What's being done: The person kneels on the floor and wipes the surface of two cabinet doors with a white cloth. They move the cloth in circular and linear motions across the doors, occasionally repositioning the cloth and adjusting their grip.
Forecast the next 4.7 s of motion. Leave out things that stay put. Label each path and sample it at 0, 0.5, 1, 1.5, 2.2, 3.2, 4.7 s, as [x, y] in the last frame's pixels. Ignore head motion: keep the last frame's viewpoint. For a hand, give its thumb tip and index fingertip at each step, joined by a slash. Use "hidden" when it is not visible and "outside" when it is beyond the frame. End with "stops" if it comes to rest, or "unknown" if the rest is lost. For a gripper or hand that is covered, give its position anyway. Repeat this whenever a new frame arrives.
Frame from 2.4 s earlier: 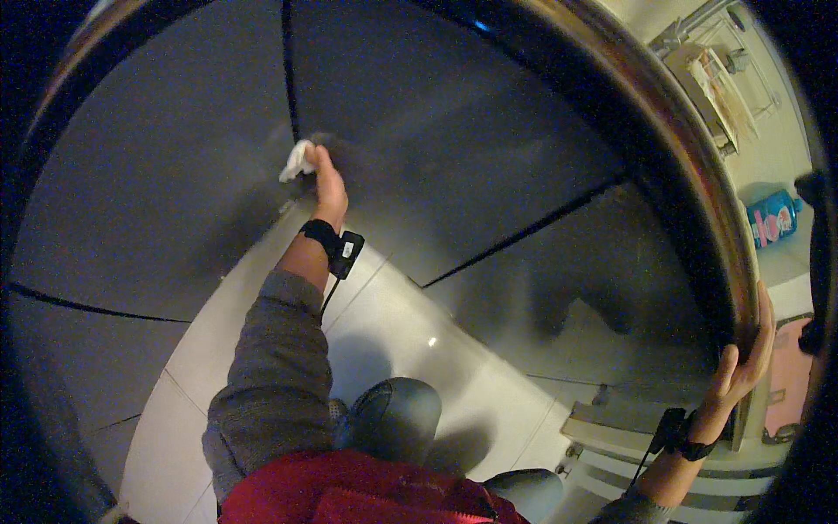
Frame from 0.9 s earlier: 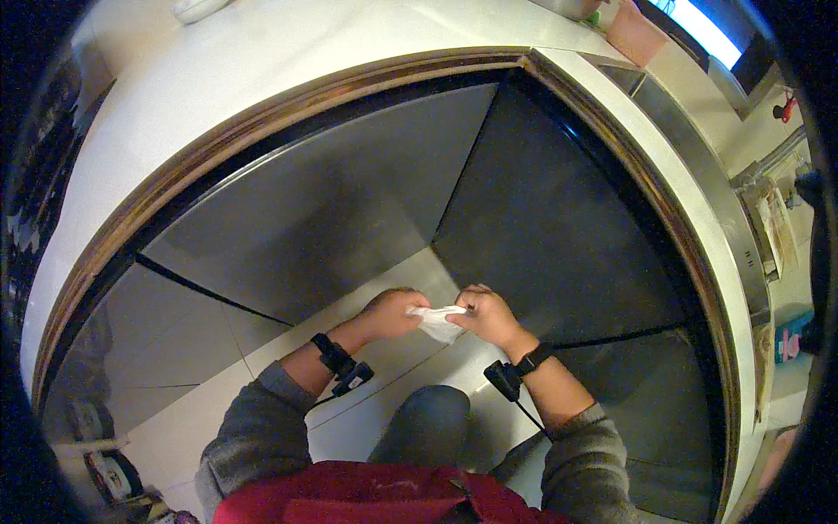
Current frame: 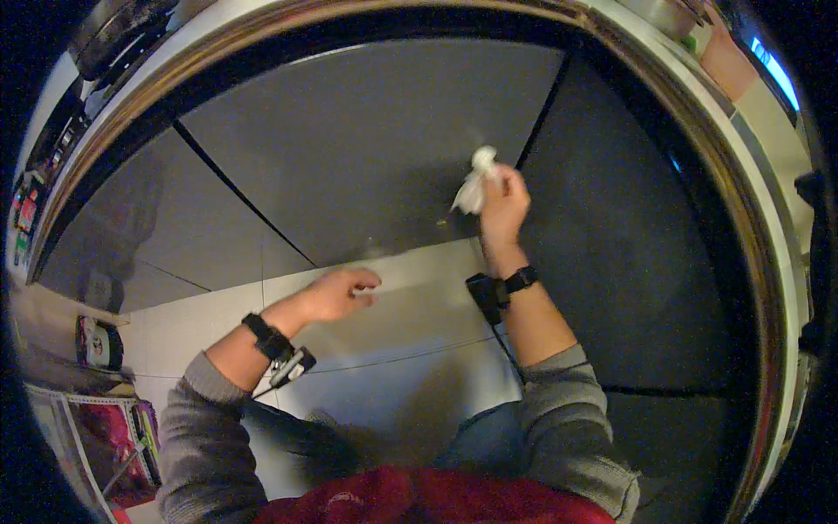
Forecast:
white cloth: [475, 182] [404, 18] [579, 9] outside outside hidden hidden
left hand: [376, 300]/[381, 284] [395, 369]/[398, 351] [394, 361]/[396, 340] [361, 363]/[363, 341] [306, 339]/[312, 324] [278, 344]/[291, 334] [255, 358]/[272, 351]
right hand: [489, 178]/[493, 171] [338, 98]/[360, 33] [521, 16]/outside [330, 50]/outside outside unknown

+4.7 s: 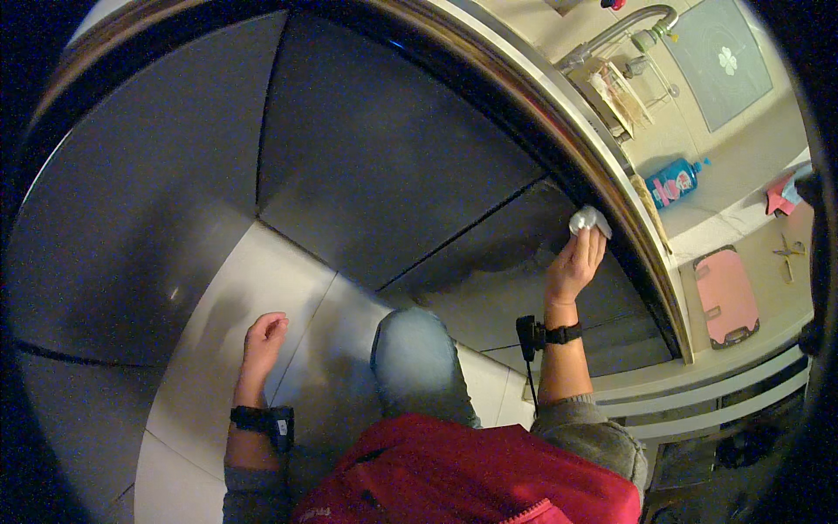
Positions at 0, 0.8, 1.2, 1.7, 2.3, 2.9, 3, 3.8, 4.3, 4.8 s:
white cloth: [589, 220] [302, 28] [116, 77] hidden hidden [74, 244] [90, 210] [226, 86] [234, 33] [183, 297]
left hand: [284, 324]/[283, 318] [260, 342]/[255, 332] [242, 365]/[237, 355] [240, 373]/[233, 362] [250, 371]/[243, 360] [248, 374]/[241, 365] [248, 377]/[240, 367] [243, 398]/[234, 386] [202, 394]/[181, 376] [206, 424]/[182, 404]
right hand: [577, 237]/[583, 223] [342, 49]/[326, 23] [119, 103]/[111, 81] unknown

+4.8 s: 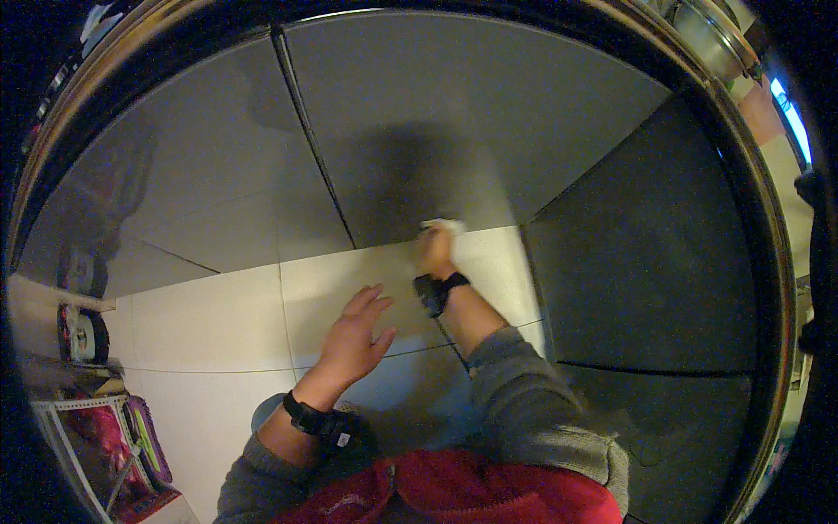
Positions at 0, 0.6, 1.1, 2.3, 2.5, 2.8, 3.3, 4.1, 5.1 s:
white cloth: [441, 227] [514, 212] [549, 200] [492, 217] [463, 267] [406, 278] [413, 277] [413, 271] [446, 271]
left hand: [392, 329]/[390, 298] [405, 310]/[404, 287] [366, 277]/[365, 257] [367, 282]/[369, 270] [396, 279]/[404, 273] [398, 284]/[406, 272] [393, 288]/[399, 278] [388, 272]/[372, 244] [422, 300]/[426, 285]
right hand: [443, 218]/[444, 216] [485, 230]/[483, 227] [521, 207]/[523, 204] [465, 237]/[464, 224] [509, 244]/[467, 245] [432, 290]/[426, 291] [443, 262]/[435, 263] [460, 267]/[458, 239] [456, 267]/[453, 257]

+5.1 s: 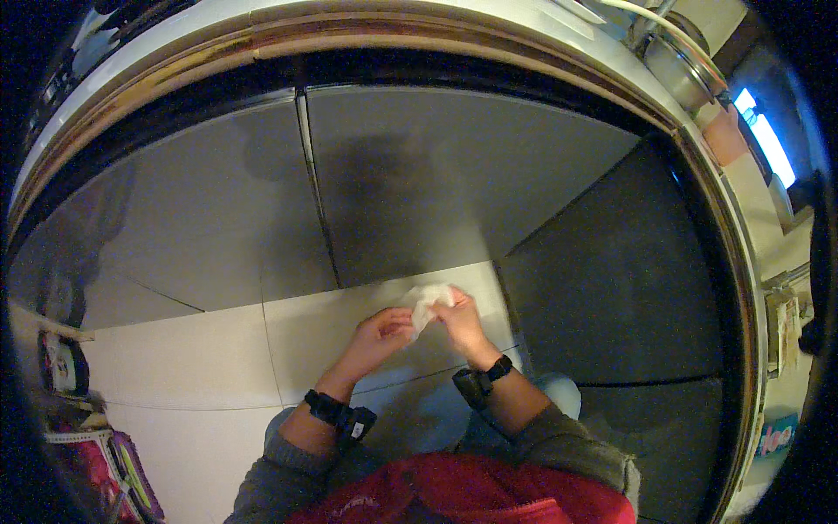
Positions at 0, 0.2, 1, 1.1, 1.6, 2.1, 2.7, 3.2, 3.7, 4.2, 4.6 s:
white cloth: [428, 304] [541, 225] [553, 130] [458, 126] [585, 138] [419, 130] [371, 90] [596, 152] [541, 177] [376, 220] [455, 201]
left hand: [408, 333]/[410, 318] [402, 325]/[400, 316] [401, 328]/[399, 318] [403, 328]/[403, 319] [404, 331]/[402, 322] [406, 335]/[404, 327] [409, 341]/[407, 331] [401, 347]/[399, 338] [396, 354]/[394, 343] stops
right hand: [436, 299]/[433, 290] [555, 226]/[563, 220] [541, 146]/[548, 132] [468, 147]/[470, 124] [574, 137]/[583, 134] [447, 148]/[444, 141] [380, 116]/[377, 97] [579, 149]/[585, 150] [527, 185]/[533, 186] [380, 234]/[381, 235] [456, 210]/[458, 215]

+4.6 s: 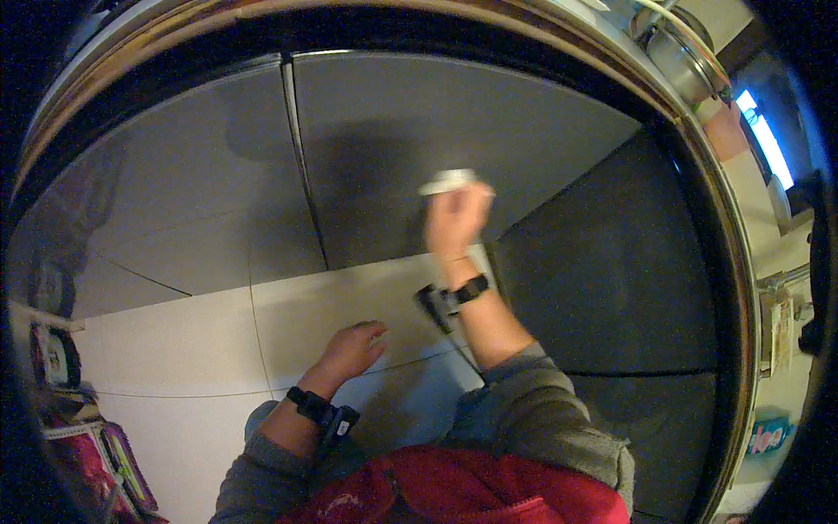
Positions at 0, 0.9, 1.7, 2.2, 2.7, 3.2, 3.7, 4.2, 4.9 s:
white cloth: [448, 181] [343, 224] [376, 216] [447, 195] [469, 192] [600, 152] [395, 254] [517, 222] [513, 213]
left hand: [386, 343]/[384, 328] [383, 355]/[378, 342] [377, 368]/[373, 353] [382, 361]/[380, 342] [380, 359]/[378, 342] [382, 365]/[380, 346] [372, 364]/[368, 342] [369, 364]/[363, 345] [376, 360]/[368, 349]
right hand: [448, 190]/[451, 196] [339, 246]/[335, 240] [377, 230]/[379, 224] [436, 206]/[439, 202] [464, 199]/[469, 198] [594, 157]/[602, 152] [393, 252]/[392, 256] [506, 215]/[503, 217] [506, 213]/[503, 216]

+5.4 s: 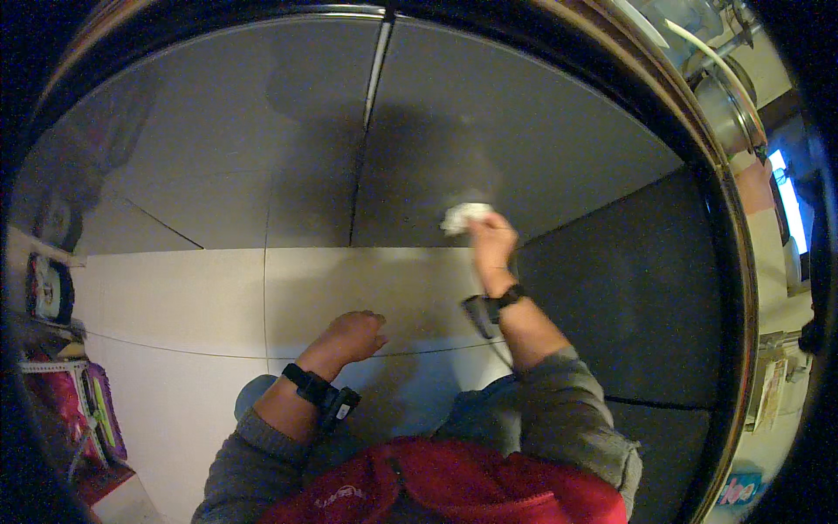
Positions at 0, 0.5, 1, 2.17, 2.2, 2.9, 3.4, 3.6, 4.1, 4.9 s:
white cloth: [465, 216] [378, 226] [391, 135] [363, 155] [364, 178] [370, 110] [365, 133] [368, 167] [391, 168] [384, 155]
left hand: [384, 340]/[378, 327] [383, 349]/[376, 339] [394, 343]/[387, 337] [387, 339]/[383, 326] [387, 338]/[382, 325] [385, 328]/[381, 315] [389, 324]/[384, 312] [387, 325]/[382, 315] [393, 325]/[388, 312] [394, 326]/[388, 314]
right hand: [469, 218]/[472, 221] [381, 223]/[390, 235] [393, 171]/[396, 151] [373, 181]/[375, 154] [364, 199]/[364, 175] [384, 167]/[388, 134] [381, 180]/[376, 144] [378, 202]/[380, 165] [377, 206]/[386, 155] [374, 205]/[385, 154]

